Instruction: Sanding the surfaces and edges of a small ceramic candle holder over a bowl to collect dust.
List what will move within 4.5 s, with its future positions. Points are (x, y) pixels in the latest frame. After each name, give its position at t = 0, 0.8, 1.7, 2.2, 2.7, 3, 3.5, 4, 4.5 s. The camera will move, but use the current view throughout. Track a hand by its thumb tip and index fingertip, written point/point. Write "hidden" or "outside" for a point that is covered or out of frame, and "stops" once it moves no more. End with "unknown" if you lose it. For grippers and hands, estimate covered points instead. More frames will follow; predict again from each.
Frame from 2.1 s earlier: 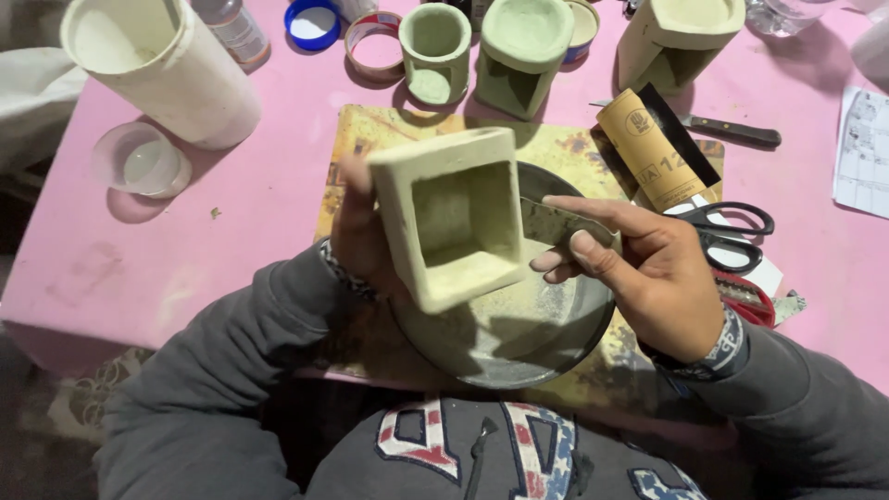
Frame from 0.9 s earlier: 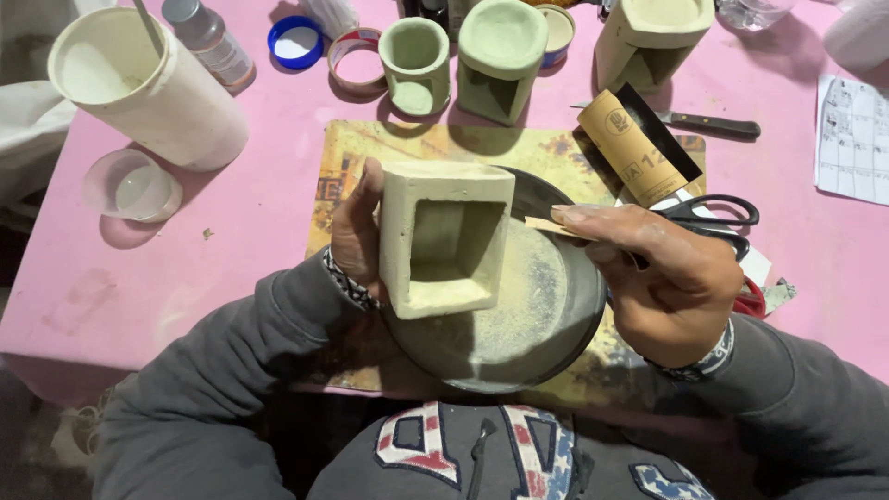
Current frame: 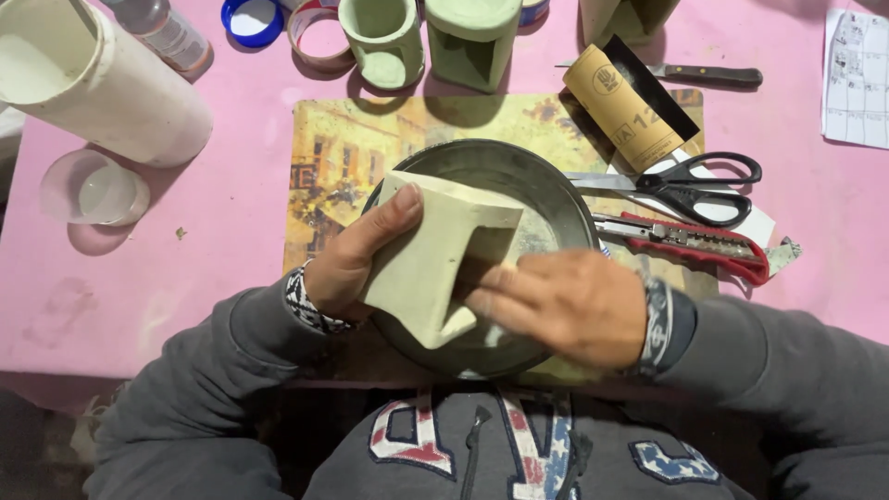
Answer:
square pale ceramic candle holder: (439, 258) (448, 265) (448, 249) (445, 254) (448, 256) (443, 248) (434, 228) (472, 289) (362, 152)
worn folded sandpaper strip: hidden hidden hidden (523, 216) (519, 232) (518, 225) (540, 253) (570, 254) (618, 191)
left hand: (403, 193)/(458, 213) (433, 196)/(482, 224) (432, 196)/(482, 210) (429, 202)/(483, 224) (432, 205)/(488, 226) (425, 197)/(477, 215) (405, 204)/(456, 203) (446, 332)/(465, 222) (376, 202)/(332, 107)
right hand: (514, 317)/(477, 285) (522, 300)/(508, 283) (544, 275)/(503, 245) (548, 275)/(519, 251) (557, 294)/(522, 262) (574, 285)/(530, 247) (606, 289)/(552, 270) (617, 298)/(589, 264) (670, 172)/(668, 198)

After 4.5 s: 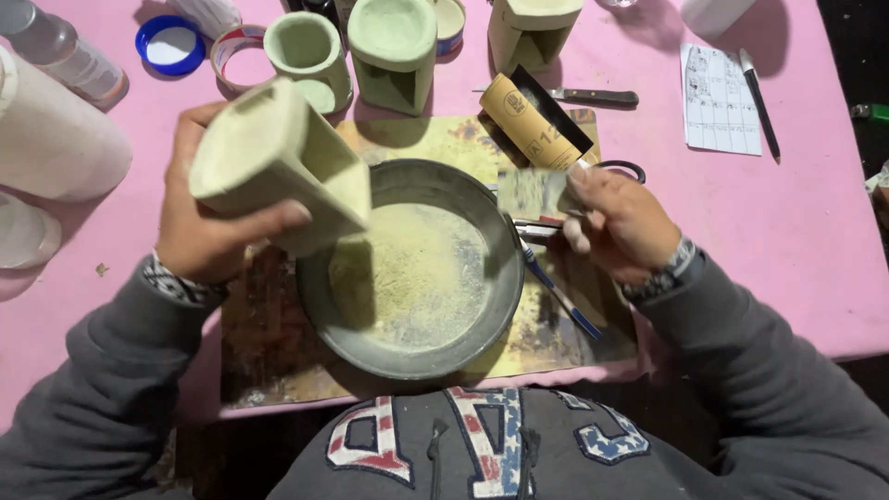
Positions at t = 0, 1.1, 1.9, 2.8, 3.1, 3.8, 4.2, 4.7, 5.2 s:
square pale ceramic candle holder: (281, 164) (269, 154) (246, 143) stops
worn folded sandpaper strip: (535, 192) (486, 140) stops
curled tan and black sandpaper sheet: (536, 121) (537, 111) (425, 225) (408, 219) (400, 193) (367, 139) (372, 105) (395, 144) (392, 168)
black-handled scissors: (618, 174) (618, 174) (618, 174) (618, 174) (577, 177) (606, 167) (504, 280) (477, 269) (479, 282)
left hand: (300, 214)/(246, 119) (310, 199)/(231, 119) (397, 256)/(359, 149) (364, 229)/(396, 188) (360, 220)/(378, 160) (362, 191)/(344, 131) (369, 155)/(347, 87) (389, 201)/(377, 123) (389, 224)/(364, 167)
right hand: (580, 174)/(580, 198) (551, 137)/(570, 98) (514, 245)/(484, 242) (526, 232)/(521, 178) (622, 192)/(598, 161) (643, 219)/(637, 198) (511, 336)/(518, 327) (480, 312)/(485, 318) (474, 319)/(498, 336)

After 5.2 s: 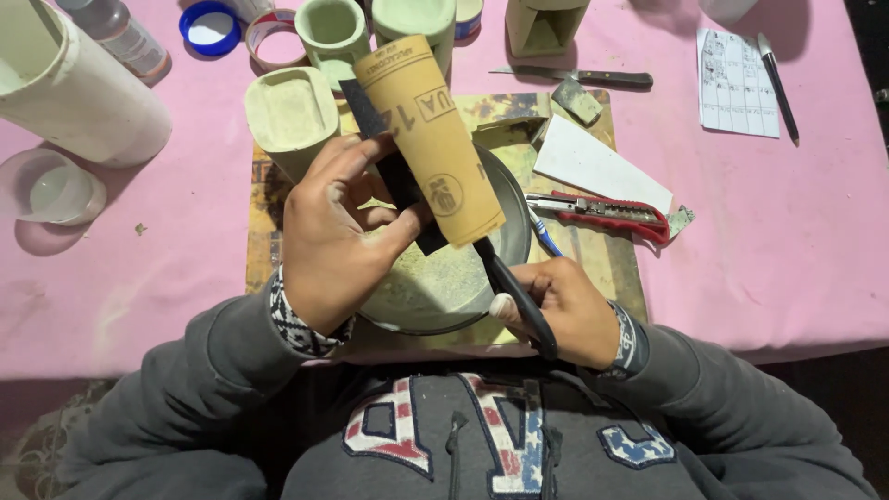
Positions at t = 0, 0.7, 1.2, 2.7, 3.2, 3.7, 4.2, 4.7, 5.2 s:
worn folded sandpaper strip: (514, 129) (514, 129) (514, 129) (514, 129) (514, 129) (498, 94) (749, 46) (791, 102) (842, 169)
curled tan and black sandpaper sheet: (424, 146) (447, 185) (483, 179) (479, 216) (710, 120) (701, 126) stops
black-handled scissors: (500, 271) (521, 285) (497, 243) hidden (617, 157) stops
black sandpaper strip with tan back: hidden hidden (432, 212) (383, 198) (367, 199) (371, 200) (362, 201) (364, 208) (441, 208)
left hand: (412, 207)/(391, 148) (439, 243)/(425, 183) (456, 259)/(448, 188) (389, 231)/(393, 183) (370, 228)/(378, 186) (373, 228)/(384, 185) (365, 225)/(374, 187) (367, 232)/(376, 195) (425, 232)/(390, 168)
right hand: (492, 309)/(514, 327) (491, 285)/(508, 321) (490, 278)/(505, 315) (532, 200)/(495, 167) (778, 148)/(784, 124) (539, 133)/(538, 123) (777, 102)/(778, 93) (799, 113)/(800, 102) (485, 203)/(473, 176)

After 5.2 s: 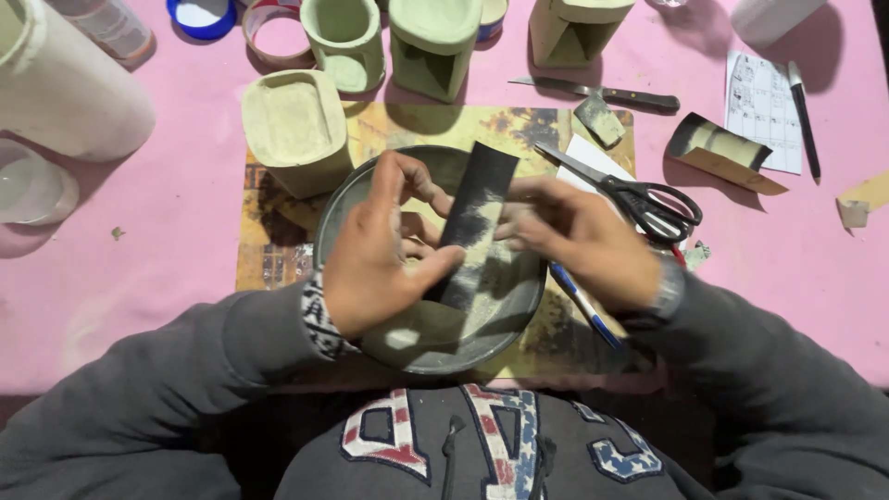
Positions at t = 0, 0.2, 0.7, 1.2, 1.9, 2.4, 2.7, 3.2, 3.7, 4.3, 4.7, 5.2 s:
square pale ceramic candle holder: (297, 131) (297, 131) (301, 140) (248, 107) (431, 249) (434, 265) (437, 262) (435, 262) (432, 270) (437, 283) (440, 279) (430, 265)
black sandpaper strip with tan back: (472, 226) (495, 218) (529, 228) (549, 215) (548, 175) (531, 178) (478, 274) (473, 279) (487, 221) (486, 216) (494, 193) (477, 270)
left hand: (457, 251)/(426, 186) (463, 256)/(414, 184) (336, 186)/(250, 55) (212, 124)/(228, 27) (357, 170)/(444, 184) (402, 210)/(465, 220) (409, 213)/(473, 235) (414, 215)/(472, 233) (408, 221)/(458, 229) (417, 226)/(472, 242) (418, 224)/(476, 241) (406, 213)/(470, 222)
right hand: (516, 223)/(502, 193) (528, 203)/(524, 205) (532, 188)/(510, 180) (561, 167)/(523, 170) (577, 167)/(521, 147) (547, 203)/(537, 162) (495, 290)/(473, 266) (515, 279)/(461, 256) (507, 243)/(468, 216) (526, 252)/(467, 221) (524, 232)/(473, 197) (511, 264)/(472, 240)

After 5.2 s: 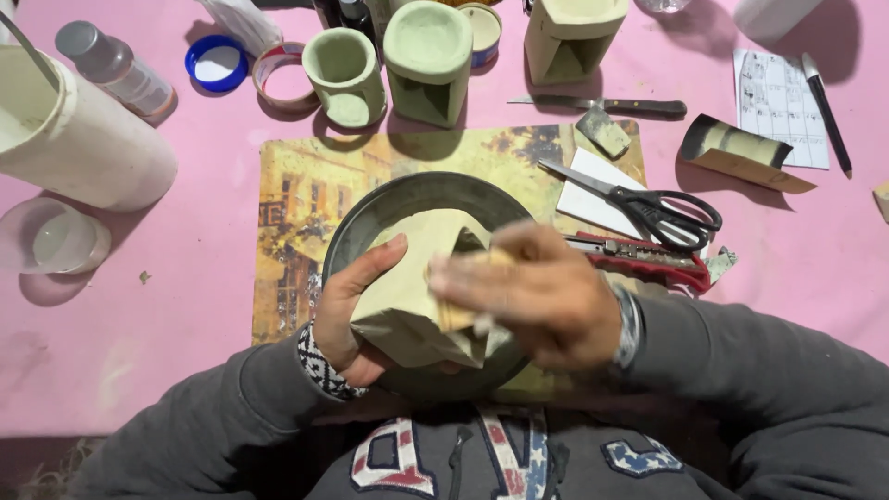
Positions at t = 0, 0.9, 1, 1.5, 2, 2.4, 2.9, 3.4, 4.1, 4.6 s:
square pale ceramic candle holder: (421, 289) (422, 289) (423, 287) (425, 287) (419, 288) (397, 258) (389, 254) stops
black sandpaper strip with tan back: (461, 292) (461, 266) (466, 222) (495, 200) (465, 284) (484, 247) (467, 259) (464, 264) (466, 275) (482, 204)
left hand: (397, 240)/(462, 244) (388, 239)/(460, 244) (387, 238)/(453, 236) (389, 241)/(455, 239) (390, 241)/(452, 242) (351, 218)/(418, 211) (339, 215)/(396, 205) (330, 218)/(385, 199) (328, 219)/(395, 203) (330, 216)/(405, 206)
right hand: (497, 283)/(451, 264) (492, 278)/(444, 245) (494, 262)/(444, 228) (524, 231)/(489, 191) (484, 285)/(449, 264) (518, 256)/(477, 243) (488, 276)/(451, 267) (500, 278)/(454, 268) (489, 276)/(453, 245) (506, 241)/(465, 200)

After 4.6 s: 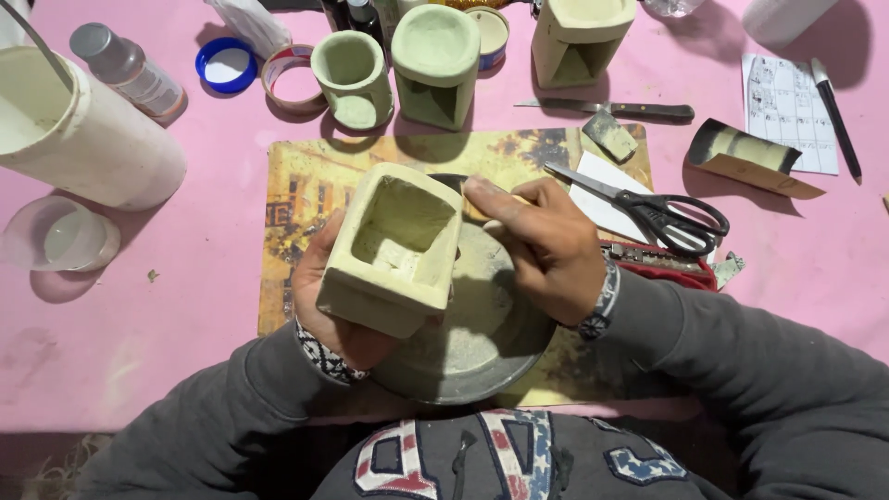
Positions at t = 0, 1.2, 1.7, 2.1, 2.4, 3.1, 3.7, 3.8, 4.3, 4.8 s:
square pale ceramic candle holder: (390, 250) (393, 257) (403, 267) (403, 273) (412, 277) (405, 289) (410, 292) (407, 290) (418, 292) (401, 285)
black sandpaper strip with tan back: (486, 201) (468, 287) (461, 280) (466, 289) (465, 298) (478, 263) (485, 258) (481, 254) (481, 256) (473, 265)
left hand: (334, 214)/(409, 204) (332, 226)/(402, 226) (359, 238)/(410, 228) (361, 242)/(422, 235) (374, 245)/(435, 245) (373, 232)/(441, 249) (383, 235)/(452, 254) (380, 233)/(451, 249) (389, 237)/(459, 255) (367, 228)/(442, 242)
right hand: (510, 239)/(469, 198) (490, 292)/(451, 286) (495, 293)/(449, 283) (513, 305)/(450, 296) (517, 307)/(466, 299) (515, 303)/(474, 282) (522, 309)/(481, 279) (509, 306)/(475, 279) (510, 293)/(477, 270) (514, 291)/(466, 279)

